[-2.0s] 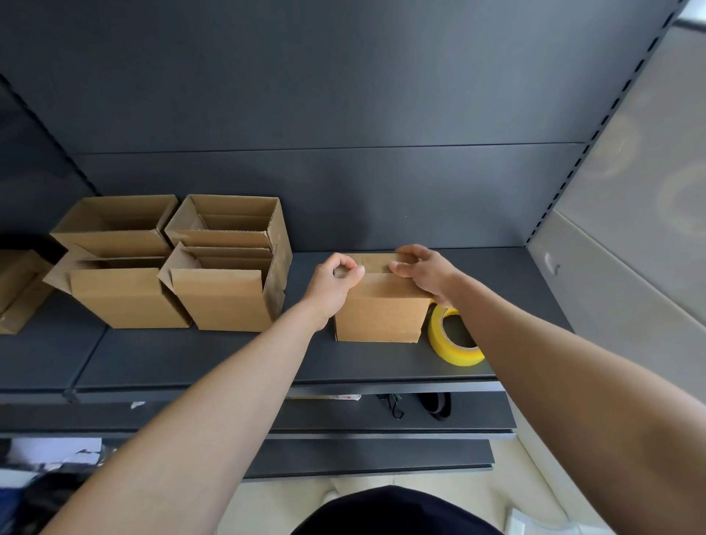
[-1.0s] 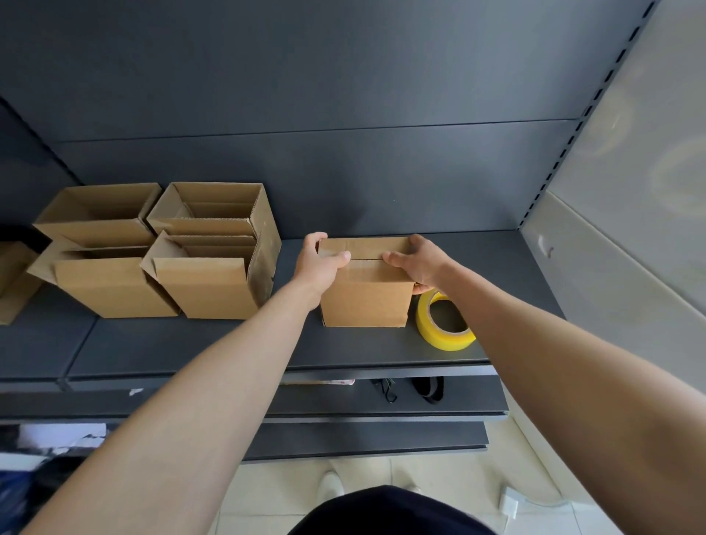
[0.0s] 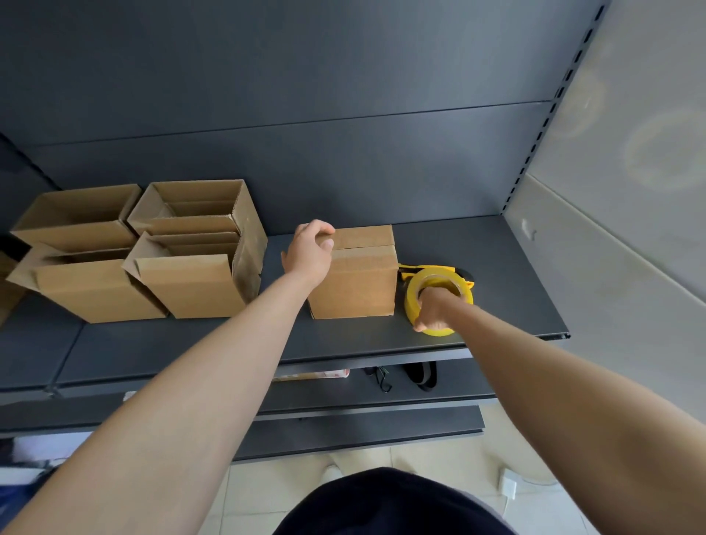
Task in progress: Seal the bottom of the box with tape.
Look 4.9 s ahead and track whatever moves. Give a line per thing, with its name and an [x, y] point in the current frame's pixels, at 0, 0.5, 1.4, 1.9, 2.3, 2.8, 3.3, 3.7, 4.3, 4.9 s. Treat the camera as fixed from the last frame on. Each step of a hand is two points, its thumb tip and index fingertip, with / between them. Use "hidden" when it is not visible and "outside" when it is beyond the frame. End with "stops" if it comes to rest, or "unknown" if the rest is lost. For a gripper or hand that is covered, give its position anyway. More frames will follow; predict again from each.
yellow tape roll: [438, 299] [434, 230] [374, 220] [371, 218] [388, 220] [360, 225] [352, 229] [349, 227] [353, 226] [361, 223]
left hand: [327, 239]/[338, 233] [325, 237]/[332, 231] [322, 199]/[331, 236] [329, 212]/[335, 225] [323, 225]/[321, 230] [283, 236]/[291, 242] [291, 244]/[299, 257] [305, 260]/[290, 258] [350, 276]/[322, 220] [351, 275]/[333, 226]
right hand: [414, 328]/[426, 308] [428, 221]/[427, 221] [365, 202]/[365, 206] [349, 199]/[357, 200] [342, 202]/[371, 197] [302, 224]/[322, 203] [289, 228]/[307, 208] [296, 225]/[313, 206] [297, 219]/[323, 208] [308, 216]/[335, 200]

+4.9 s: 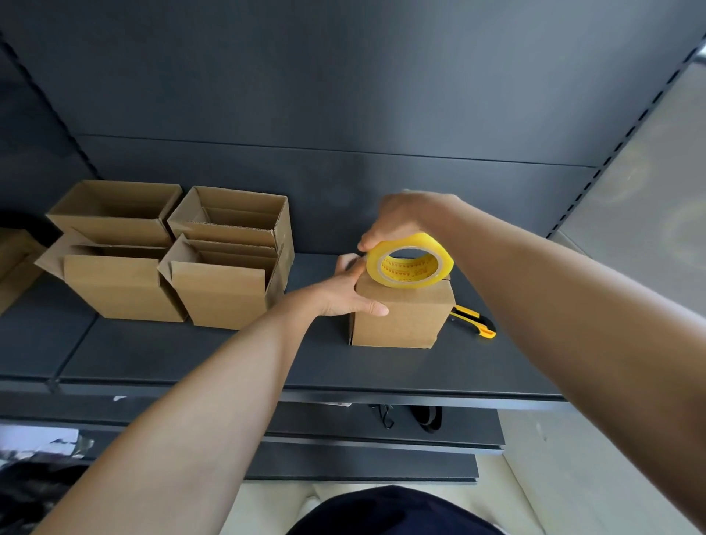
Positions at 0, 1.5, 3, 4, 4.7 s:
small brown cardboard box: [402, 307] [393, 300] [384, 295] [384, 278] [380, 277]
yellow tape roll: [409, 260] [485, 277] [464, 312] [424, 332] [404, 347]
left hand: [388, 309]/[371, 256] [371, 314]/[368, 253] [349, 244]/[353, 265] [403, 262]/[382, 237] [401, 266]/[381, 232]
right hand: [358, 246]/[388, 234] [428, 264]/[465, 252] [420, 280]/[454, 286] [398, 288]/[412, 307] [382, 309]/[390, 325]

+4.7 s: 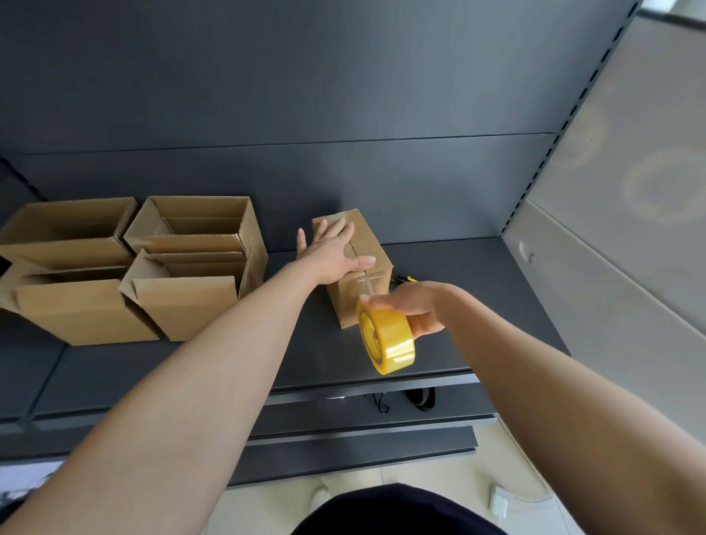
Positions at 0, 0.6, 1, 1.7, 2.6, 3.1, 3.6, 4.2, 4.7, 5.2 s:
small brown cardboard box: [353, 268] [353, 254] [346, 245] [346, 245] [338, 240] [332, 243] stops
yellow tape roll: [385, 335] [365, 327] [357, 318] [353, 308] [338, 314] [343, 312] [346, 313] [339, 312] [332, 316] [324, 315]
yellow and black utility knife: [408, 280] [408, 280] [408, 280] [408, 280] [408, 280] [408, 280] [439, 283] [424, 261] [379, 271] [364, 272]
left hand: [373, 255]/[351, 222] [365, 272]/[358, 229] [327, 257]/[312, 267] [349, 272]/[345, 271] [349, 267]/[334, 277] [346, 270]/[339, 274] [345, 269]/[336, 271] [342, 267]/[327, 274] [341, 271]/[326, 278] [336, 269]/[312, 284]
right hand: [358, 300]/[369, 314] [345, 296]/[350, 305] [350, 310]/[341, 300] [357, 264]/[361, 289] [350, 249]/[357, 218] [390, 245]/[389, 247] [436, 307]/[437, 287] [405, 275]/[402, 264] [390, 291]/[378, 276] [394, 299]/[374, 273]

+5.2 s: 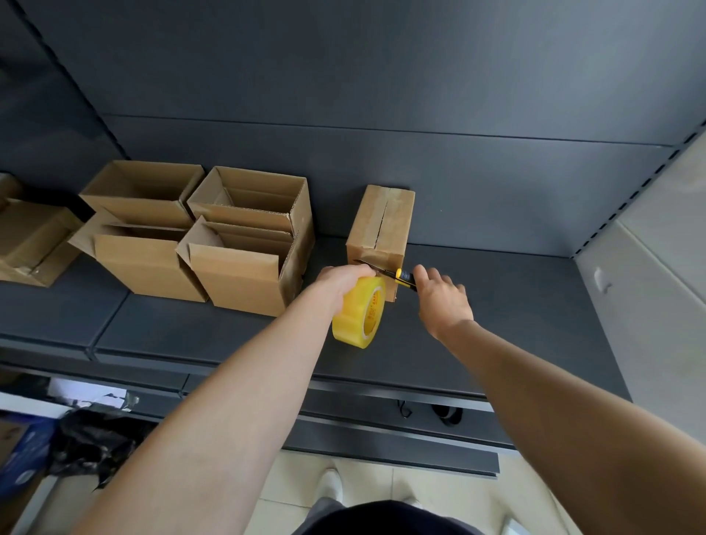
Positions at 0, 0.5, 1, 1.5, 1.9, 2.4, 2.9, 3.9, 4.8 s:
yellow tape roll: [360, 312] [350, 314] [373, 330] [404, 335] [437, 320] [461, 318] [460, 324] [453, 329] [453, 329]
yellow and black utility knife: [408, 279] [425, 288] [458, 315] [493, 310] stops
left hand: [380, 266]/[353, 276] [374, 274]/[354, 281] [392, 294]/[389, 295] [417, 299]/[417, 297] [444, 298]/[443, 296] [438, 314]/[418, 293] [387, 241]/[388, 247] [386, 242]/[363, 210] [366, 253]/[368, 219]
right hand: [436, 308]/[420, 277] [453, 315]/[436, 281] [483, 342]/[481, 317] [471, 305]/[479, 305] [449, 288]/[445, 301] [451, 288]/[461, 298] [433, 327]/[443, 329] [377, 243]/[396, 217] [413, 221]/[395, 216]

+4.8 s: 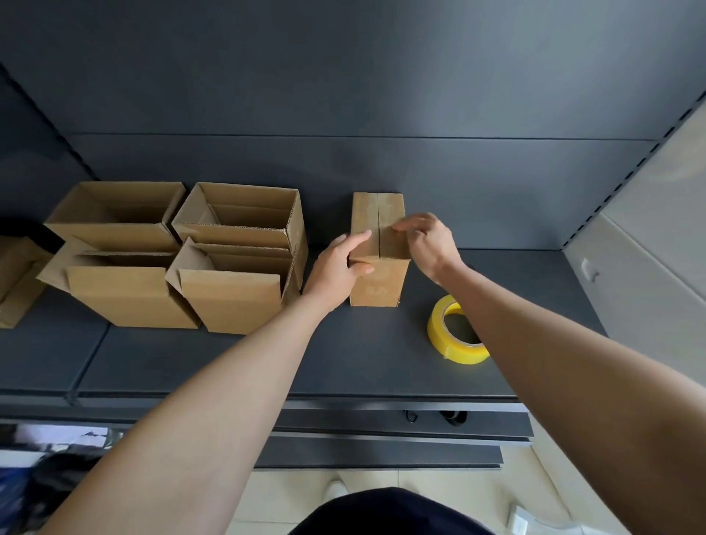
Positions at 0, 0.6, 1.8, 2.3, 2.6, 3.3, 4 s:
small brown cardboard box: [379, 247] [357, 256] [408, 244] [409, 276] [415, 307] [242, 426] [88, 356]
left hand: [369, 264]/[367, 229] [350, 252]/[313, 250] [370, 234]/[360, 252] [347, 323]/[358, 298] [341, 322]/[350, 329] [157, 455]/[170, 465] [19, 377]/[27, 376]
right hand: [415, 228]/[394, 224] [367, 217]/[388, 199] [450, 227]/[449, 229] [477, 241]/[450, 266] [486, 288]/[462, 302] [291, 430]/[314, 391] [82, 398]/[146, 353]

